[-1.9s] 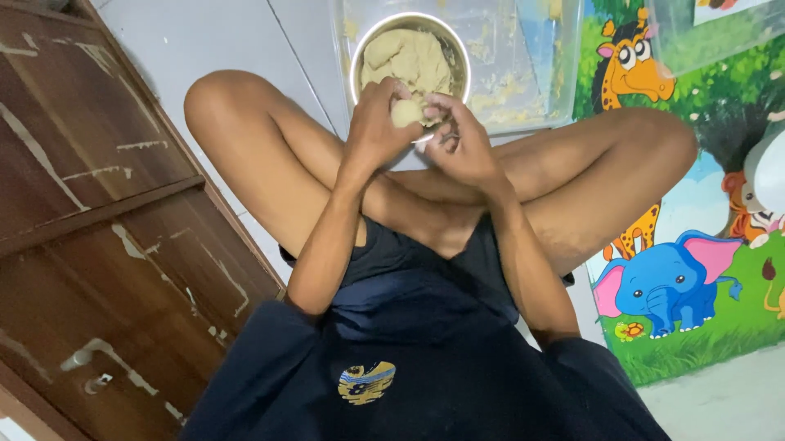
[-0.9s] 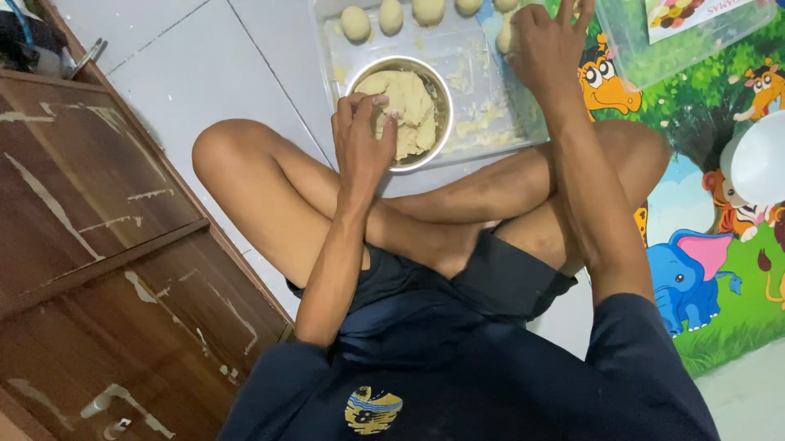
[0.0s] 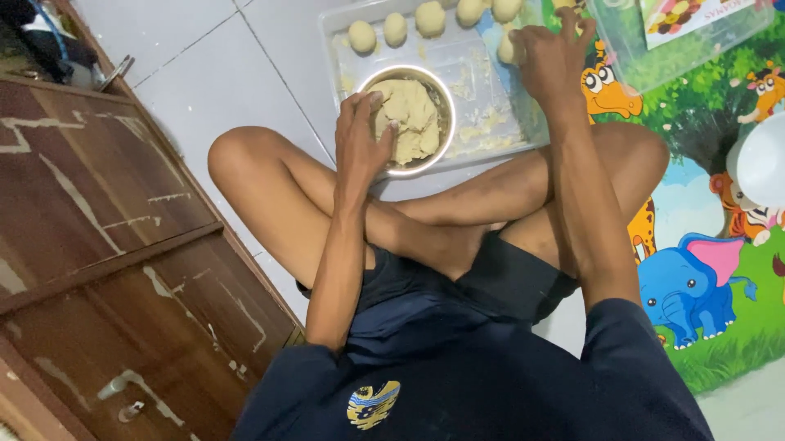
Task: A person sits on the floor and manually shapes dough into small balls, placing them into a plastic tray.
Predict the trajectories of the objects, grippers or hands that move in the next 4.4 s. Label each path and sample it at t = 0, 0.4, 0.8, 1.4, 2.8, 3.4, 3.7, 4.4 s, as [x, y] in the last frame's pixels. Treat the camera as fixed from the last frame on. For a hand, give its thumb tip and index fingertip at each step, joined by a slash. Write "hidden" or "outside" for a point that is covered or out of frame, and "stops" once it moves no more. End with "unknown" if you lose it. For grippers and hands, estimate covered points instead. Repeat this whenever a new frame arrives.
lump of dough: hidden hidden hidden [400, 100] [436, 122] [446, 120] [457, 106] [448, 117]
left hand: [391, 125]/[379, 95] [348, 125]/[360, 88] [367, 128]/[376, 78] [418, 121]/[381, 75] [421, 125]/[439, 97] [434, 113]/[434, 133] [458, 128]/[436, 82] [440, 93]/[446, 65]
right hand: [525, 38]/[515, 41] [402, 135]/[403, 73] [377, 125]/[399, 102] [391, 103]/[403, 110] [443, 104]/[432, 122] [471, 89]/[467, 126] [493, 81]/[476, 128] [439, 130]/[438, 109]

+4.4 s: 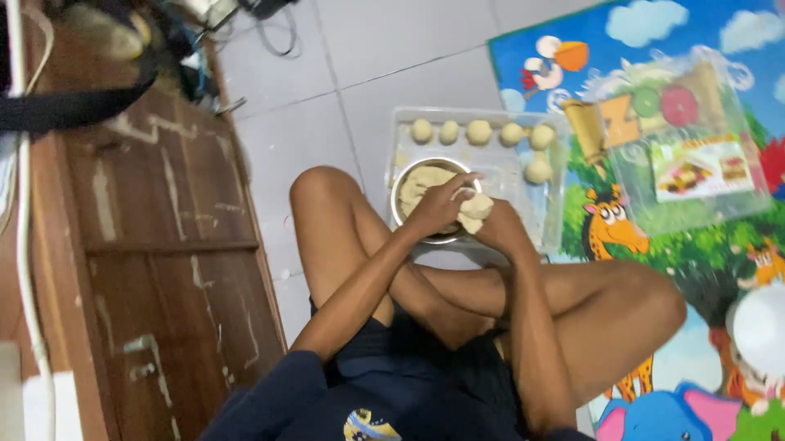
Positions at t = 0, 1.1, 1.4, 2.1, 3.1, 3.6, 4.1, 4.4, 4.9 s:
lump of dough: [475, 211] [454, 190] [473, 193] [458, 194] [398, 164] [410, 183] [408, 176] [436, 194] [458, 200]
left hand: [473, 191]/[482, 173] [463, 198]/[462, 176] [479, 203]/[483, 168] [461, 203]/[471, 185] [390, 146]/[399, 154] [423, 174]/[406, 176] [426, 178]/[422, 177] [419, 157]/[448, 165] [456, 184]/[459, 192]
right hand: [465, 219]/[468, 203] [450, 229]/[463, 176] [490, 186]/[471, 193] [456, 206]/[462, 214] [439, 211]/[451, 187] [434, 206]/[451, 212] [437, 202]/[445, 218] [472, 189]/[456, 206] [445, 203]/[475, 186]

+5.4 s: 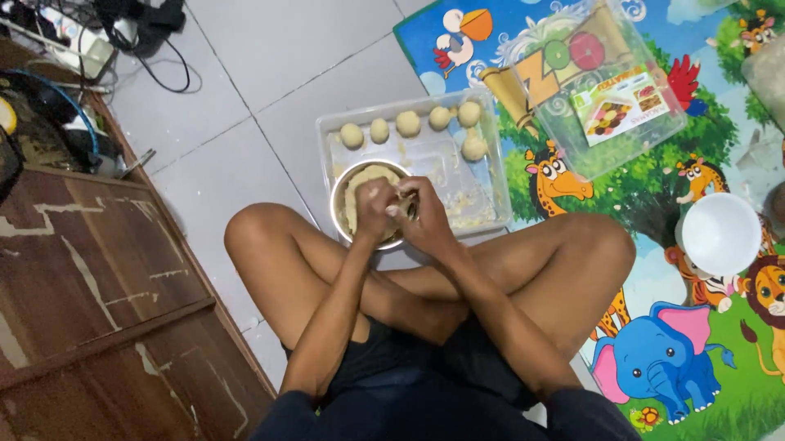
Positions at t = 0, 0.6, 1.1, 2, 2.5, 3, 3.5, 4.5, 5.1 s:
clear plastic tray: [415, 169] [415, 169] [415, 169] [415, 169] [415, 169] [415, 169] [413, 175] [444, 373] [422, 254]
metal bowl of dough: [374, 203] [374, 203] [374, 203] [374, 203] [374, 203] [374, 203] [374, 203] [379, 435] [373, 295]
lump of dough: [400, 202] [420, 203] [436, 204] [417, 210] [420, 205] [418, 193] [473, 243] [623, 382] [549, 279]
left hand: [394, 187]/[388, 202] [396, 205]/[379, 172] [457, 231]/[445, 179] [431, 219]/[426, 196] [428, 214]/[427, 184] [424, 214]/[398, 157] [329, 167]/[313, 177] [290, 371]/[281, 407] [317, 257]/[303, 283]
right hand: [388, 205]/[399, 187] [371, 255]/[367, 223] [443, 165]/[433, 169] [417, 182]/[412, 211] [419, 178]/[424, 200] [415, 186]/[408, 170] [491, 177]/[510, 177] [586, 371]/[599, 370] [523, 277]/[536, 273]

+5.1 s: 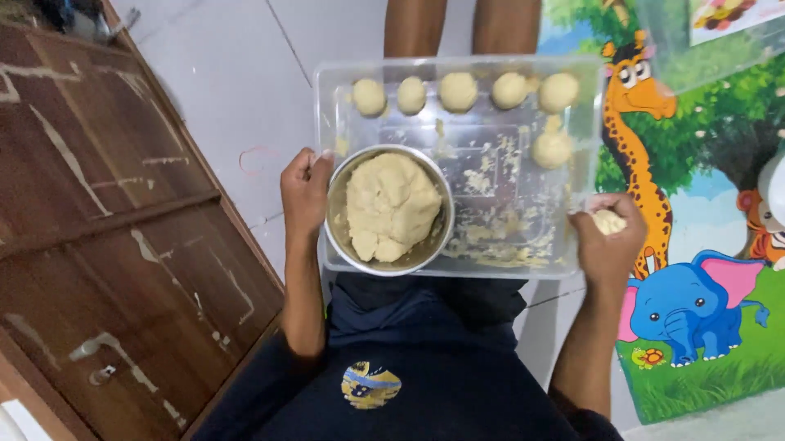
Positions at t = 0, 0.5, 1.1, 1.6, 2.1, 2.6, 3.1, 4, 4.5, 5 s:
clear plastic tray: [456, 168] [471, 173] stops
lump of dough: [608, 222] [535, 97] [467, 156] [465, 151] [475, 139] [479, 158] [480, 159] [465, 170] [477, 159] [459, 157]
left hand: [327, 154]/[308, 183] [471, 99]/[472, 88] [471, 164]/[443, 164] [475, 160]/[436, 161] [475, 175]/[491, 113] [472, 152]/[487, 136] [467, 181]/[473, 137] [469, 180]/[448, 154] [471, 173]/[464, 154] [440, 136]/[439, 155]
right hand: [575, 214]/[593, 213] [509, 118]/[516, 73] [436, 186]/[454, 108] [459, 170]/[491, 158] [489, 140]/[510, 164] [462, 165]/[504, 177] [485, 188]/[488, 178] [465, 178]/[495, 185] [477, 161]/[488, 165] [462, 179]/[479, 173]

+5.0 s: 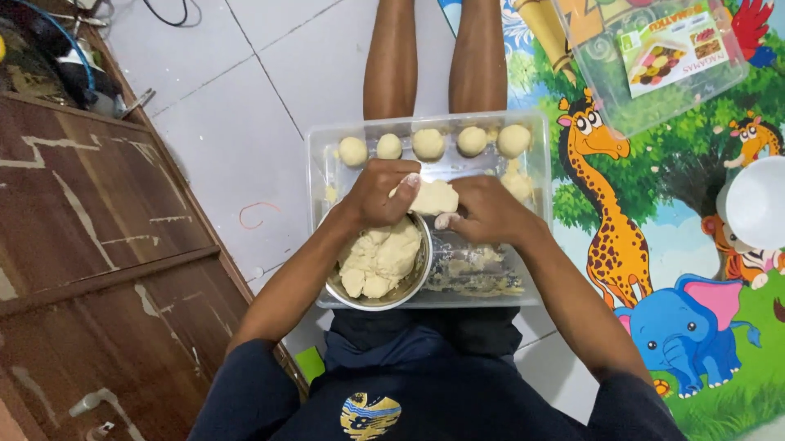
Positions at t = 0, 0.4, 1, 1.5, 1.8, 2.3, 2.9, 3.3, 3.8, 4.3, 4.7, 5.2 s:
lump of dough: [430, 197] [439, 191] [424, 189] [425, 164] [456, 157] [462, 141] [425, 166] [433, 177] [432, 159] [434, 163] [435, 156] [429, 155]
left hand: [412, 181]/[414, 197] [446, 210]/[433, 184] [429, 190]/[403, 196] [425, 174]/[397, 162] [456, 163]/[431, 154] [459, 147]/[449, 147] [433, 205]/[435, 139] [431, 172]/[427, 175] [447, 186]/[437, 142] [431, 162]/[429, 166] [425, 168]/[435, 141] [420, 164]/[434, 126]
right hand: [435, 215]/[451, 209] [456, 173]/[471, 200] [434, 226]/[436, 178] [410, 209]/[442, 166] [434, 198]/[465, 168] [447, 174]/[480, 166] [440, 177]/[463, 188] [443, 174]/[448, 179] [450, 142]/[475, 171] [426, 181]/[449, 170] [455, 150]/[470, 173] [437, 150]/[459, 174]

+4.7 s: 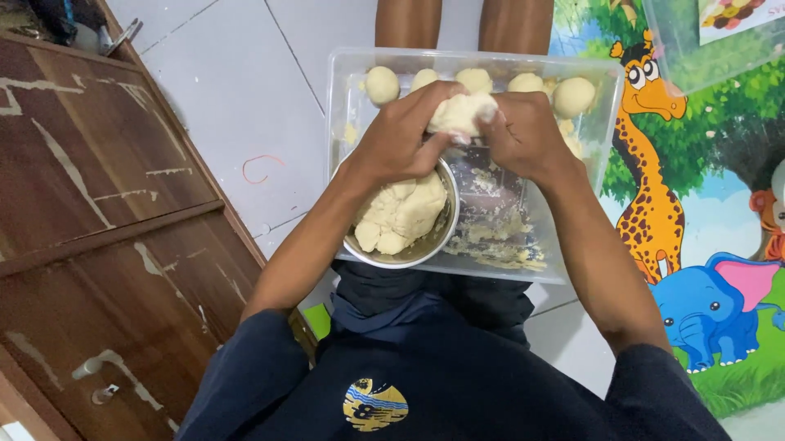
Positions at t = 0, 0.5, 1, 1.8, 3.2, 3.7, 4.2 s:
lump of dough: [461, 114] [455, 114] [451, 138] [458, 137] [474, 113] [466, 134] [453, 125]
left hand: [447, 128]/[462, 95] [444, 127]/[463, 76] [434, 108]/[436, 131] [433, 107]/[425, 140] [479, 139]/[466, 104] [460, 117]/[446, 142] [424, 91]/[426, 129]
right hand: [486, 108]/[500, 136] [464, 107]/[487, 136] [447, 166]/[481, 158] [447, 162]/[480, 158] [478, 103]/[494, 137] [456, 133]/[472, 133] [461, 135]/[456, 133]

